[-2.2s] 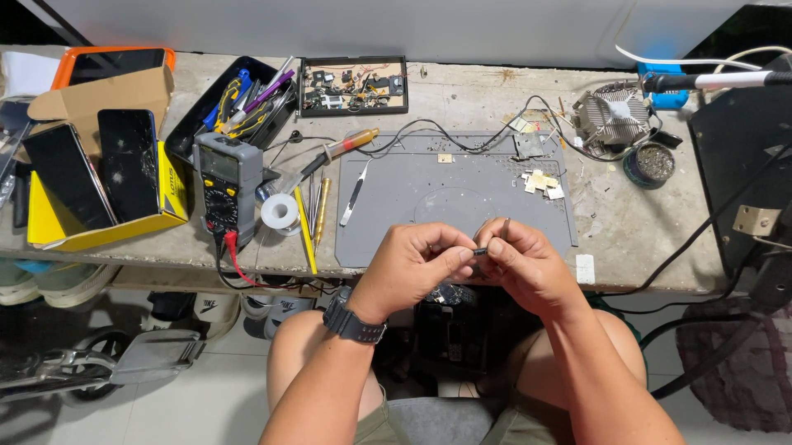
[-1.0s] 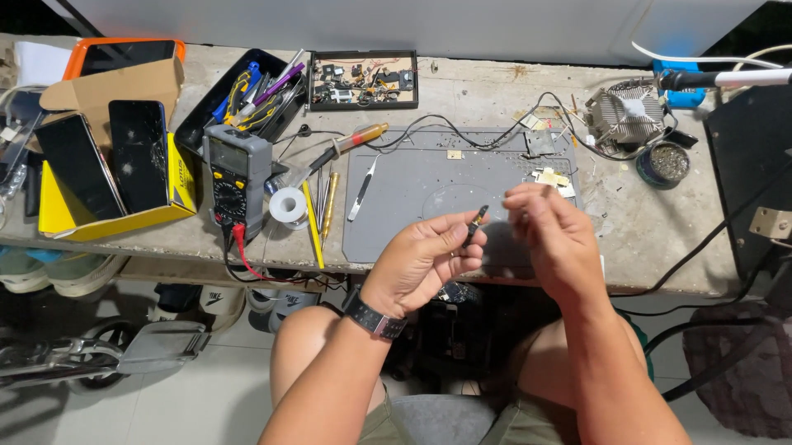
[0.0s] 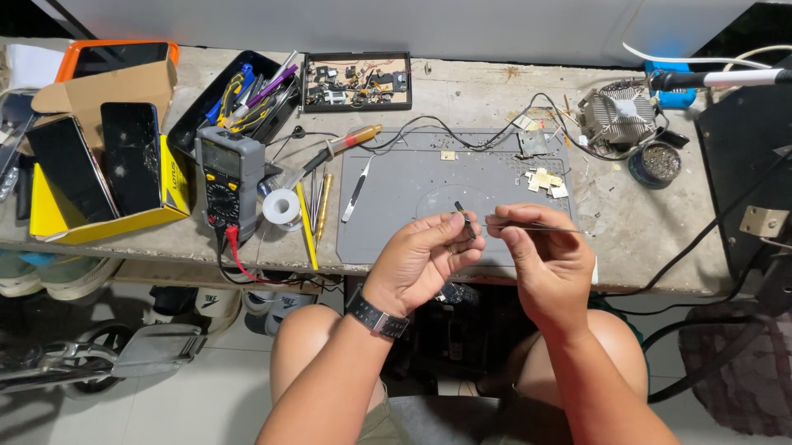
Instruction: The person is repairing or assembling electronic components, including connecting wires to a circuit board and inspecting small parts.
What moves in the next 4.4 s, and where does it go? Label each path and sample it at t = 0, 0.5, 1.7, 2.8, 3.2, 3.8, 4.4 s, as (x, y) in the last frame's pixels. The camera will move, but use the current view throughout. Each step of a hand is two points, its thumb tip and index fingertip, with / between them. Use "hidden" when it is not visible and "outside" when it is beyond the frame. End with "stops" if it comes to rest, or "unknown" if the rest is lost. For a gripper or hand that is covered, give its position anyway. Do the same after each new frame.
silver metal tweezers: (540, 227) (536, 234) (507, 254) (512, 245) (527, 230) stops
left hand: (459, 215)/(475, 219) (468, 214)/(482, 221) (465, 216)/(475, 214) (472, 226)/(468, 220) stops
right hand: (507, 231)/(515, 217) (502, 232)/(513, 221) (484, 234)/(480, 230) (485, 234)/(492, 228) (497, 225)/(505, 216) stops

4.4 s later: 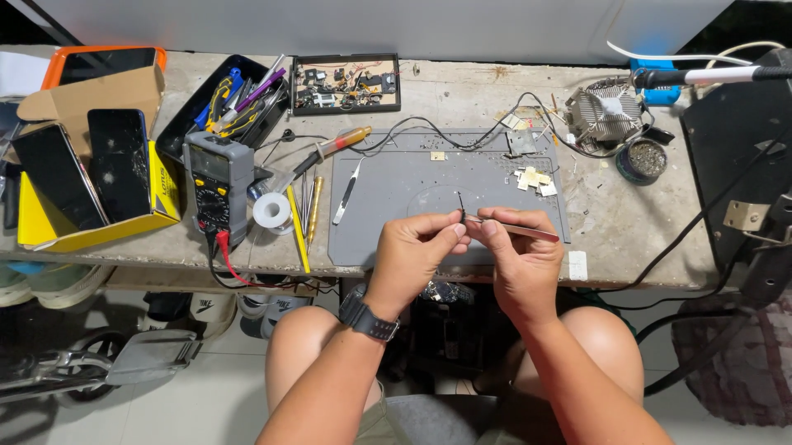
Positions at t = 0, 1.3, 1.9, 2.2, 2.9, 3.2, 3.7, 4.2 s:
small flex cable component with metal plate: (462, 210) (444, 201) (449, 206) (442, 201) (456, 209) (461, 210) (466, 213) hidden
silver metal tweezers: (514, 229) (482, 222) (491, 221) (503, 217) (501, 218) (502, 219) (509, 216) (513, 217)
left hand: (463, 228)/(462, 213) (435, 215)/(439, 201) (435, 213)/(440, 200) (434, 211)/(438, 198) (446, 215)/(450, 205) (450, 216)/(452, 206) (481, 207)/(479, 213) (490, 213)/(481, 211)
right hand: (488, 220)/(496, 216) (456, 212)/(460, 209) (475, 214)/(476, 208) (479, 213)/(482, 206) (470, 217)/(471, 206) (469, 219)/(471, 208) (480, 211)/(476, 208) (484, 212)/(479, 207)

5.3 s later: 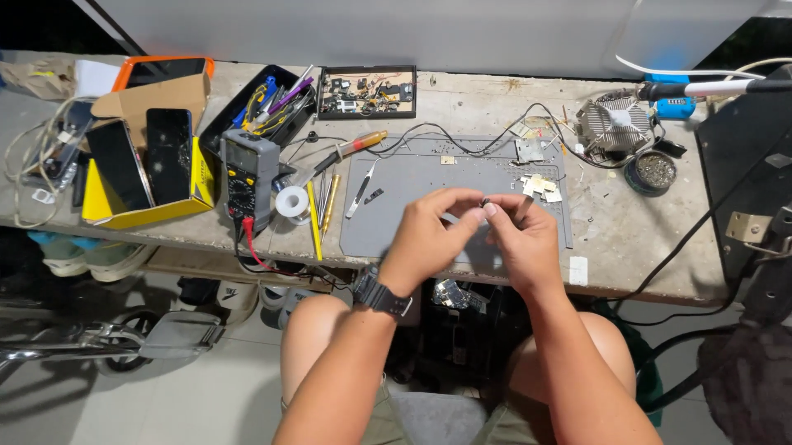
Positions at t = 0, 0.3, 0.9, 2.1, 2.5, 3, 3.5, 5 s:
small flex cable component with metal plate: (484, 203) (475, 205) (465, 216) (467, 211) (464, 211) (462, 211) (463, 212) (464, 217)
silver metal tweezers: (522, 211) (518, 215) (513, 214) (514, 224) (514, 224) (513, 225) (509, 224) (504, 224)
left hand: (477, 212)/(483, 198) (464, 211)/(468, 203) (459, 230)/(463, 200) (461, 221)/(462, 199) (461, 221)/(463, 203) (463, 224)/(463, 199) (459, 218)/(459, 202) (454, 210)/(460, 212)
right hand: (488, 208)/(485, 201) (485, 211)/(481, 201) (481, 211)/(479, 201) (475, 218)/(478, 207) (475, 218)/(477, 208) (475, 219)/(476, 209) (471, 217)/(472, 207) (475, 214)/(471, 212)

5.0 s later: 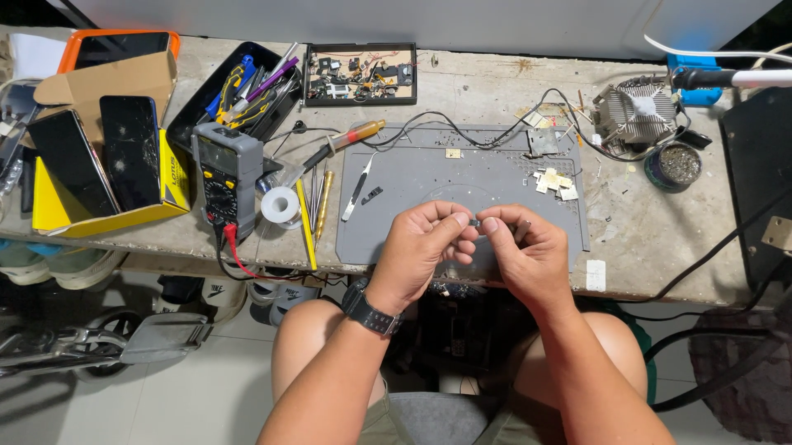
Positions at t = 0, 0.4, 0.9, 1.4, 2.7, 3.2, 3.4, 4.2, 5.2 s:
small flex cable component with metal plate: (475, 222) (475, 222) (476, 222) (474, 221) (442, 216) (452, 222) (464, 223) (542, 152) (539, 164)
silver metal tweezers: (521, 231) (520, 231) (521, 231) (520, 230) hidden hidden hidden (498, 224) (498, 224)
left hand: (465, 216)/(471, 216) (464, 215)/(470, 216) (465, 216)/(470, 214) (470, 224)/(473, 208) (384, 203)/(379, 197) (448, 227)/(448, 219) (459, 228)/(458, 223) (483, 221)/(484, 221) (480, 220)/(481, 222)
right hand: (488, 220)/(483, 217) (488, 220)/(481, 217) (489, 224)/(485, 217) (484, 226)/(489, 211) (439, 220)/(432, 213) (460, 225)/(458, 216) (471, 227)/(473, 217) (536, 152)/(538, 147) (525, 156)/(527, 153)

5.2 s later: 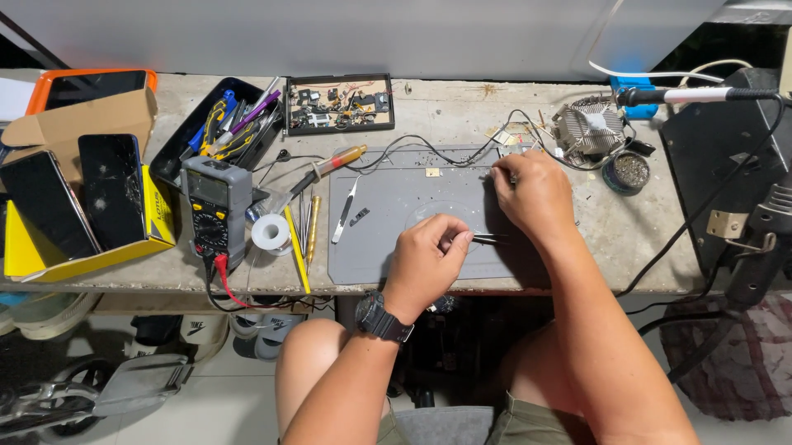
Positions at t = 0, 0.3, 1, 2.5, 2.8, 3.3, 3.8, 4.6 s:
small flex cable component with metal plate: (510, 179) (478, 195) (467, 216) (513, 189) (502, 189) (484, 191) (472, 193) (480, 194)
silver metal tweezers: (484, 237) (484, 237) (484, 237) (531, 248) (523, 257) (360, 200) (374, 223) (374, 223)
left hand: (463, 235)/(464, 236) (449, 218)/(452, 218) (459, 211)/(463, 216) (481, 235)/(475, 232) (482, 242)/(470, 237) (339, 200)/(329, 204) (384, 223)/(382, 220) (419, 221)/(406, 229)
right hand: (497, 173)/(499, 170) (490, 196)/(481, 194) (478, 217)/(469, 219) (517, 189)/(514, 187) (505, 189)/(505, 186) (490, 191)/(488, 189) (483, 194)/(477, 187) (515, 197)/(511, 189)

